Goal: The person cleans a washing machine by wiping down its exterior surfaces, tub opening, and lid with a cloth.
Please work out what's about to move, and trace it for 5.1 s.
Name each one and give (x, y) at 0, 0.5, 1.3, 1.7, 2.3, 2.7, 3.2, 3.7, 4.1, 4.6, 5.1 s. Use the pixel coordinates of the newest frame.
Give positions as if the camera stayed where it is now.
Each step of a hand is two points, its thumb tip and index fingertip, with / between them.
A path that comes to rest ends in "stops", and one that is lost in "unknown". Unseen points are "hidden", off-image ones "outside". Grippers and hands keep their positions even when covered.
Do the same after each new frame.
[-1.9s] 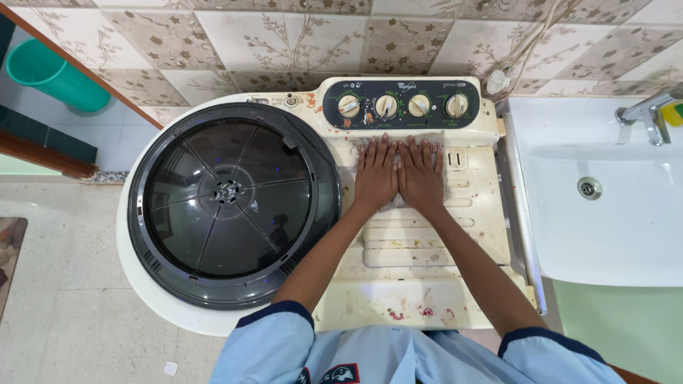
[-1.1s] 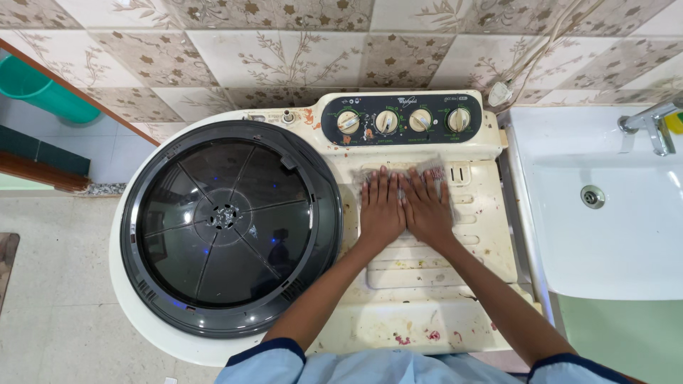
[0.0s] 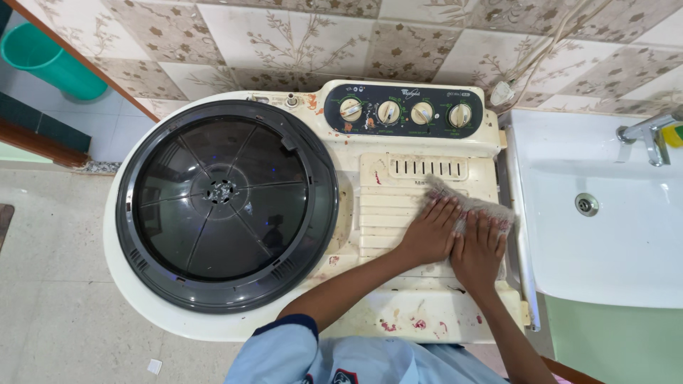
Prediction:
beige woven cloth: (467, 219) (426, 163) (444, 175) (413, 247) (405, 171) (409, 262) (432, 169) (473, 203) (463, 298) (446, 234) (430, 240)
left hand: (453, 233)/(456, 208) (412, 167)/(410, 144) (437, 185)/(432, 160) (404, 266)/(395, 236) (399, 176)/(393, 151) (402, 288)/(395, 256) (426, 175)/(422, 148) (465, 218)/(466, 191) (460, 333)/(453, 297) (439, 244)/(432, 218) (426, 255)/(413, 230)
right hand: (458, 237)/(471, 214) (419, 165)/(430, 142) (444, 187)/(454, 164) (409, 267)/(411, 240) (406, 181)/(408, 158) (407, 287)/(412, 259) (432, 173)/(434, 150) (471, 216)/(475, 192) (468, 332)/(469, 300) (447, 241)/(443, 216) (430, 254)/(423, 229)

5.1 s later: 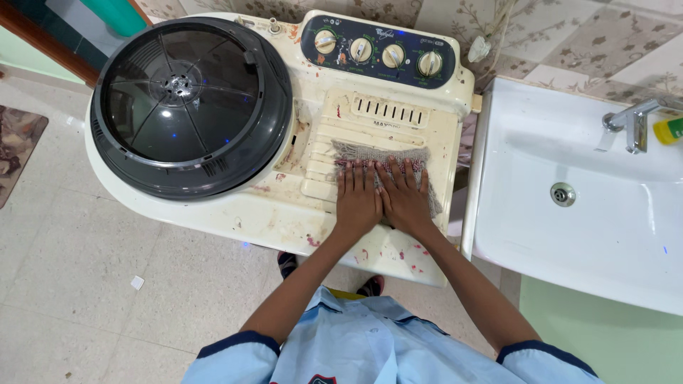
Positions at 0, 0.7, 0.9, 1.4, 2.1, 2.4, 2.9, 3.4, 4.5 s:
beige woven cloth: (384, 176) (382, 107) (381, 119) (380, 215) (317, 202) (400, 211) (376, 245) (341, 183) (429, 138)
left hand: (378, 189)/(369, 163) (375, 104)/(375, 84) (373, 122)/(376, 97) (367, 232)/(378, 202) (306, 220)/(304, 188) (395, 226)/(400, 197) (362, 276)/(367, 245) (344, 194)/(331, 171) (424, 145)/(420, 121)
right hand: (382, 189)/(380, 165) (381, 106)/(385, 89) (377, 121)/(382, 100) (370, 237)/(382, 210) (309, 214)/(313, 190) (399, 226)/(407, 205) (367, 274)/(376, 248) (349, 193)/(346, 171) (432, 146)/(437, 127)

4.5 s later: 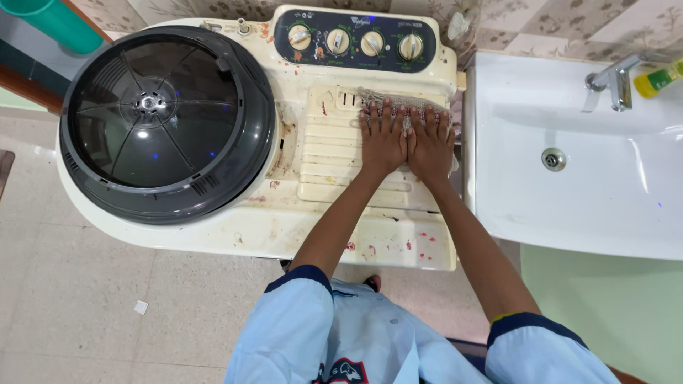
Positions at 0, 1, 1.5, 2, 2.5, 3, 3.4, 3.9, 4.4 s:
beige woven cloth: (408, 126) (298, 240) (294, 218) (392, 228) (207, 233) (92, 235) (94, 164) (140, 162) (244, 197)
round dark washing machine lid: (158, 113) (158, 113) (158, 113) (158, 113) (158, 113) (158, 113) (144, 98) (211, 104) (323, 132)
left hand: (404, 133)/(397, 109) (301, 265)/(287, 234) (299, 243)/(288, 210) (385, 259)/(387, 227) (218, 260)/(201, 235) (84, 225)/(74, 220) (69, 166)/(52, 157) (117, 157)/(114, 146) (219, 186)/(221, 170)
right hand: (412, 133)/(415, 113) (303, 263)/(297, 235) (302, 242)/(298, 215) (392, 253)/(399, 228) (219, 257)/(205, 235) (195, 181)/(204, 158) (267, 138)/(287, 128) (337, 137)/(332, 133) (436, 185)/(433, 182)

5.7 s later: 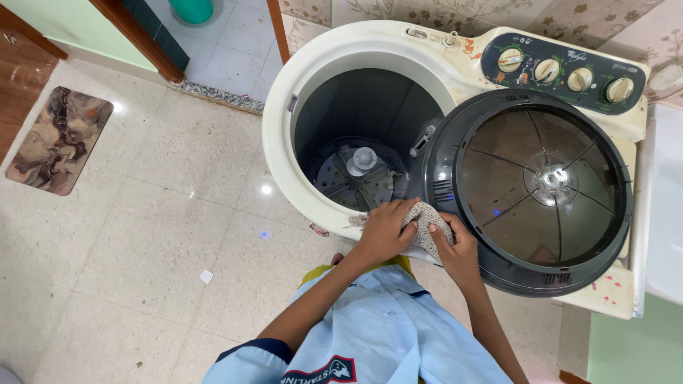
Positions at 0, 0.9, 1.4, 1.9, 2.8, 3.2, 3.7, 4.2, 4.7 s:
beige woven cloth: (422, 224) (419, 208) (372, 180) (342, 198) (362, 217) (292, 108) (337, 206) (293, 121) (371, 43)
left hand: (414, 224)/(416, 199) (399, 177)/(408, 172) (356, 208)/(357, 168) (329, 195)/(334, 185) (355, 226)/(350, 216) (281, 139)/(290, 114) (327, 221)/(340, 203) (281, 153)/(297, 132) (358, 60)/(372, 39)
right hand: (430, 226)/(433, 216) (481, 200)/(452, 178) (387, 189)/(377, 164) (332, 207)/(346, 204) (348, 215)/(354, 212) (279, 144)/(296, 116) (316, 213)/(340, 197) (272, 154)/(302, 139) (349, 67)/(374, 51)

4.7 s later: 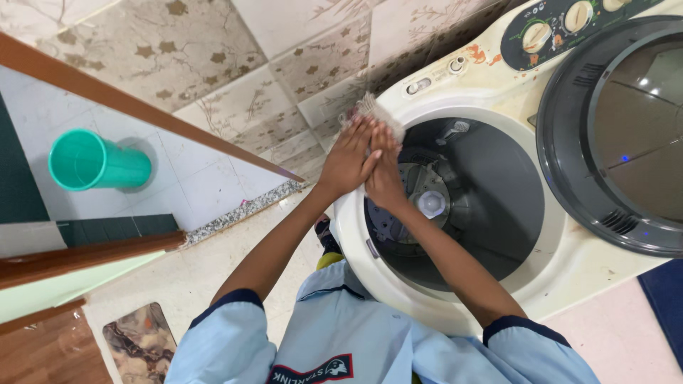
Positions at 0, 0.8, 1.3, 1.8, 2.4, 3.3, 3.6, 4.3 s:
beige woven cloth: (374, 126) (364, 164) (512, 275) (440, 284) (372, 129) (371, 140) (355, 203) (530, 270)
left hand: (379, 153)/(372, 122) (372, 197)/(377, 172) (502, 283)/(481, 272) (450, 286)/(424, 276) (352, 146)/(347, 121) (353, 162)/(356, 138) (361, 238)/(355, 207) (504, 282)/(490, 268)
right hand: (367, 160)/(379, 129) (357, 210)/(376, 175) (482, 289)/(489, 272) (438, 296)/(437, 273) (355, 157)/(354, 128) (358, 178)/(364, 144) (360, 253)/(364, 214) (507, 297)/(510, 271)

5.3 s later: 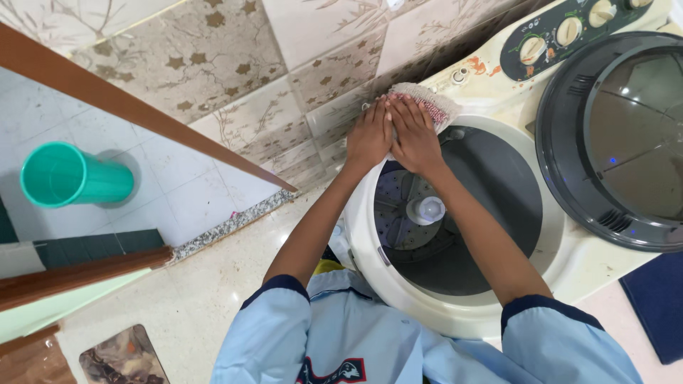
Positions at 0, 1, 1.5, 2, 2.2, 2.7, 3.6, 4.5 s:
beige woven cloth: (414, 112) (384, 270) (562, 269) (387, 274) (354, 246) (393, 120) (470, 190) (470, 306)
left hand: (387, 114)/(382, 94) (392, 295)/(390, 267) (542, 302)/(533, 271) (393, 308)/(388, 278) (345, 280)/(339, 256) (368, 140)/(357, 125) (461, 189)/(467, 169) (437, 317)/(438, 286)
right hand: (390, 134)/(389, 103) (396, 317)/(400, 267) (548, 297)/(550, 272) (400, 321)/(398, 283) (355, 291)/(343, 260) (370, 149)/(361, 124) (485, 186)/(487, 173) (460, 314)/(462, 294)

